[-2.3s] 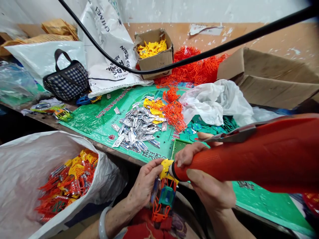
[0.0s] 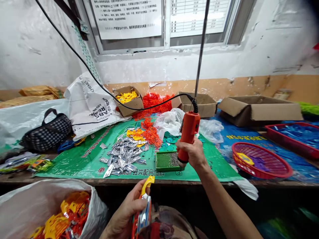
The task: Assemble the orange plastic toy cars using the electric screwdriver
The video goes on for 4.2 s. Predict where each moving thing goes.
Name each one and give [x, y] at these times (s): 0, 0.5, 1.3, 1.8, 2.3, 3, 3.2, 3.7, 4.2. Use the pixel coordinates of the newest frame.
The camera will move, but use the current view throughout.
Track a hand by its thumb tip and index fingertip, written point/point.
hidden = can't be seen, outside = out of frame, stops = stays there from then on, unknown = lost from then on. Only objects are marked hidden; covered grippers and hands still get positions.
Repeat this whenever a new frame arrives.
red electric screwdriver: [187, 137] [190, 126] [184, 122] [182, 120] [149, 126] [61, 141] [65, 144] [96, 136] [79, 135]
orange toy car with yellow hood: [143, 209] [137, 193] [140, 171] [135, 168] [134, 170] [31, 209] [37, 214] [60, 202] [45, 206]
left hand: [146, 199]/[149, 182] [139, 176]/[148, 172] [138, 160]/[148, 160] [132, 157]/[141, 158] [130, 161]/[128, 158] [30, 207]/outside [18, 218]/outside [54, 201]/[44, 189] [33, 204]/[22, 195]
right hand: [176, 142]/[181, 140] [180, 131]/[186, 129] [173, 129]/[177, 129] [171, 127]/[177, 124] unknown

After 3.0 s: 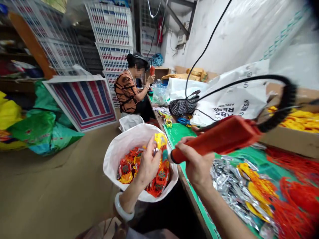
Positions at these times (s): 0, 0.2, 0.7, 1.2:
red electric screwdriver: [219, 139] [218, 144] [260, 171] [243, 150]
orange toy car with yellow hood: [162, 151] [161, 156] [172, 169] [168, 162]
left hand: [163, 152]/[155, 137] [158, 152]/[150, 137] [172, 166]/[172, 148] [167, 156]/[165, 141]
right hand: [181, 144]/[186, 144] [181, 145]/[188, 143] [207, 166]/[212, 163] [197, 150]/[202, 151]

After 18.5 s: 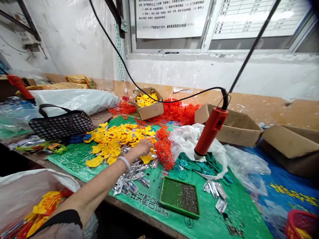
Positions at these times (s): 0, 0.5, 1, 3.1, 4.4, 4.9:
orange plastic car frame: hidden hidden [147, 139] [148, 185] [146, 170] [143, 171]
teal plastic car window: hidden hidden [182, 174] [162, 171] [154, 176] [151, 177]
left hand: [152, 150]/[152, 146] [152, 147]/[152, 144] [146, 141]/[146, 139] [140, 175]/[151, 164] [150, 169]/[153, 173] [147, 172]/[150, 172]

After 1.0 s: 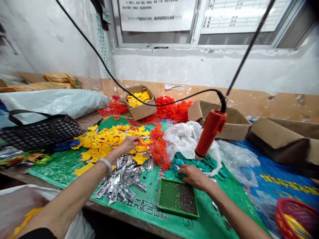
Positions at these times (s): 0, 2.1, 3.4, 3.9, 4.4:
orange plastic car frame: [143, 141] [146, 193] [143, 177] [140, 178] [139, 179]
teal plastic car window: [180, 175] [160, 175] [151, 182] [149, 183] [148, 186]
left hand: [142, 143]/[142, 141] [136, 184]/[148, 170] [147, 176]/[151, 179] [144, 179]/[147, 178] [143, 181]/[146, 176]
right hand: [180, 179]/[180, 177] [159, 182]/[155, 166] [148, 187]/[150, 173] [146, 190]/[147, 175] [146, 191]/[145, 178]

